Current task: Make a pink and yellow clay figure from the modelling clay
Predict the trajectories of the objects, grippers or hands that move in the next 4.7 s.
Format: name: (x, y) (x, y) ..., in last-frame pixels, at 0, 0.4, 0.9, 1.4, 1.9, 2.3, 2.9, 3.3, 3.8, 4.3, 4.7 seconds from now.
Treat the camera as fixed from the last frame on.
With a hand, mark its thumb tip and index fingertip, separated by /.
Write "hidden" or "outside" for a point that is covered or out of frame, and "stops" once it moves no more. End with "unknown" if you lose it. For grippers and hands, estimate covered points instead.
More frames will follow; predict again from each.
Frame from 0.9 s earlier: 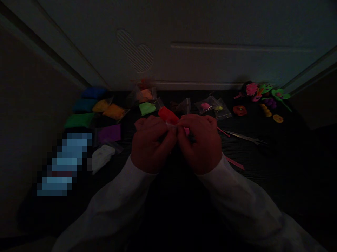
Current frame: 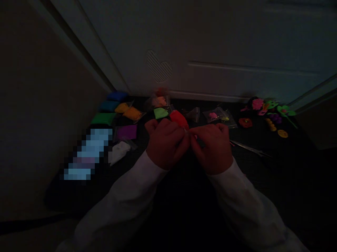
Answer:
clear zip bag of red clay: (179, 119) (181, 120) (179, 119) (183, 119) (182, 119) (182, 123) (185, 130) (185, 132) (186, 133) (186, 135) (184, 128)
left hand: (189, 136)/(184, 139) (189, 135)/(189, 138) (188, 136)/(188, 141) (188, 135)/(190, 137) (186, 135)/(187, 142) (187, 137)/(182, 147) (186, 130)/(184, 122) (186, 132)/(186, 125) (187, 132)/(186, 126) (188, 133)/(188, 130) (179, 124)/(181, 124)
right hand: (191, 137)/(187, 135) (191, 134)/(189, 134) (191, 135)/(187, 134) (192, 134)/(188, 133) (188, 135)/(186, 133) (193, 130)/(192, 131) (202, 130)/(205, 127) (199, 136)/(193, 131) (198, 138)/(194, 134) (198, 142)/(197, 141) (221, 131)/(218, 131)

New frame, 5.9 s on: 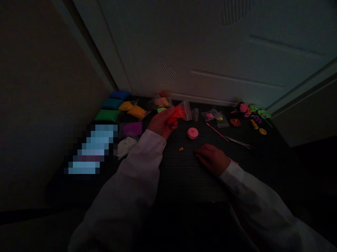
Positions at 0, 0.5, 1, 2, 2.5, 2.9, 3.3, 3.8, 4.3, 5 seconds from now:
clear zip bag of red clay: (180, 112) (182, 114) (191, 126) (183, 116) (179, 112) (179, 112) (179, 112) (189, 124) (191, 127) (193, 127)
left hand: (175, 108)/(174, 112) (179, 112)/(179, 112) (193, 124)/(191, 121) (180, 112)/(179, 115) (174, 109)/(174, 112) (175, 109)/(174, 112) (174, 109)/(174, 112) (190, 126)/(188, 119) (194, 132)/(190, 123) (196, 133)/(193, 122)
right hand: (198, 157)/(193, 153) (214, 142)/(210, 139) (206, 129)/(202, 124) (215, 139)/(211, 137) (199, 161)/(195, 157) (201, 156)/(200, 156) (199, 158)/(197, 156) (202, 156)/(199, 151) (206, 126)/(203, 126) (207, 129)/(204, 124)

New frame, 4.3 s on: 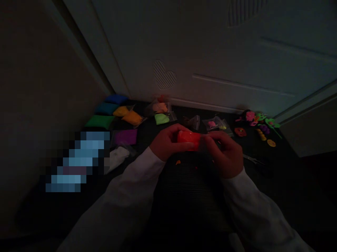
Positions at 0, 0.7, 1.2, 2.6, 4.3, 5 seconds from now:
clear zip bag of red clay: (190, 141) (192, 139) (196, 141) hidden (155, 108) (155, 108)
small piece of red clay: (196, 167) (196, 167) hidden (198, 161) (241, 82) (243, 83)
left hand: (193, 146)/(190, 135) (196, 148)/(193, 135) (198, 150)/(194, 136) (172, 120)/(173, 116) (237, 98)/(247, 93) unknown
right hand: (207, 139)/(204, 139) (208, 143)/(205, 137) (211, 142)/(207, 137) (199, 161)/(198, 160) (244, 110)/(236, 86) (244, 105)/(245, 83)

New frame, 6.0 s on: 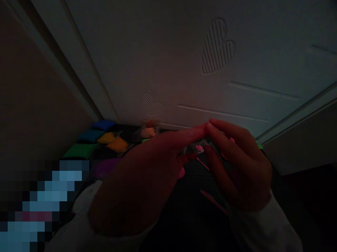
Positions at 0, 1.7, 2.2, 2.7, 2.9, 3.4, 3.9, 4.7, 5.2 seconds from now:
small piece of red clay: hidden (210, 142) (211, 142) (213, 144) (213, 143) (215, 143) (218, 145) (224, 141) (224, 141)
left hand: (185, 142)/(203, 136) (199, 144)/(213, 140) (206, 144)/(211, 139) (204, 145)/(210, 140) (210, 143)/(213, 141) (212, 145)/(217, 139) (213, 146)/(217, 142) (213, 156)/(226, 142) (215, 164)/(230, 138)
right hand: (209, 155)/(207, 128) (212, 151)/(212, 133) (216, 153)/(216, 141) (214, 154)/(216, 141) (216, 153)/(217, 142) (217, 153)/(220, 144) (217, 154)/(223, 147) (222, 153)/(229, 147) (223, 154)/(227, 149)

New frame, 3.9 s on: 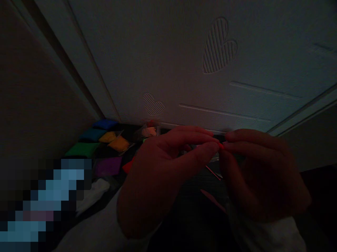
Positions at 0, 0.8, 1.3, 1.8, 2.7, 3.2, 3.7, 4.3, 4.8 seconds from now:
small piece of red clay: (221, 146) (227, 143) (227, 143) (229, 144) (224, 145) (223, 147) (225, 148) (225, 147) (225, 152)
left hand: (216, 148)/(220, 144) (216, 158)/(229, 144) (218, 166)/(234, 140) (221, 168)/(237, 141) (218, 150)/(228, 143) (219, 150)/(225, 141) (223, 153)/(227, 142) (226, 149)/(233, 145) (223, 151)/(226, 151)
right hand: (219, 155)/(226, 149) (224, 154)/(232, 149) (225, 155)/(230, 151) (226, 155)/(230, 153) (218, 158)/(224, 151) (221, 158)/(229, 150) (221, 160)/(229, 149) (220, 160)/(228, 148) (229, 157)/(234, 146)

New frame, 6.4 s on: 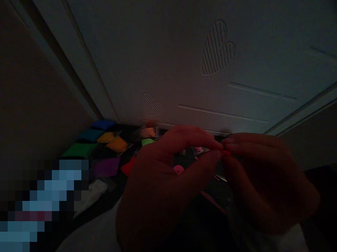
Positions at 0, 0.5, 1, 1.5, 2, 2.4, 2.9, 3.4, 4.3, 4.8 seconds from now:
small piece of red clay: (224, 153) (222, 149) (199, 129) (203, 134) (212, 146) (220, 152) (221, 149) (221, 149) (220, 144) (211, 140)
left hand: (217, 156)/(224, 151) (215, 149)/(224, 143) (199, 125)/(202, 129) (204, 131)/(208, 133) (207, 147)/(212, 145) (211, 153)/(220, 148) (217, 153)/(226, 146) (214, 151)/(222, 144) (218, 149)/(223, 144) (210, 141)/(217, 138)
right hand: (223, 163)/(226, 151) (221, 162)/(228, 148) (231, 160)/(231, 156) (240, 145)/(237, 134) (231, 140)/(227, 131) (230, 153)/(237, 139) (228, 154)/(230, 142) (228, 150)/(228, 139) (226, 148)/(229, 139) (223, 151)/(225, 133)

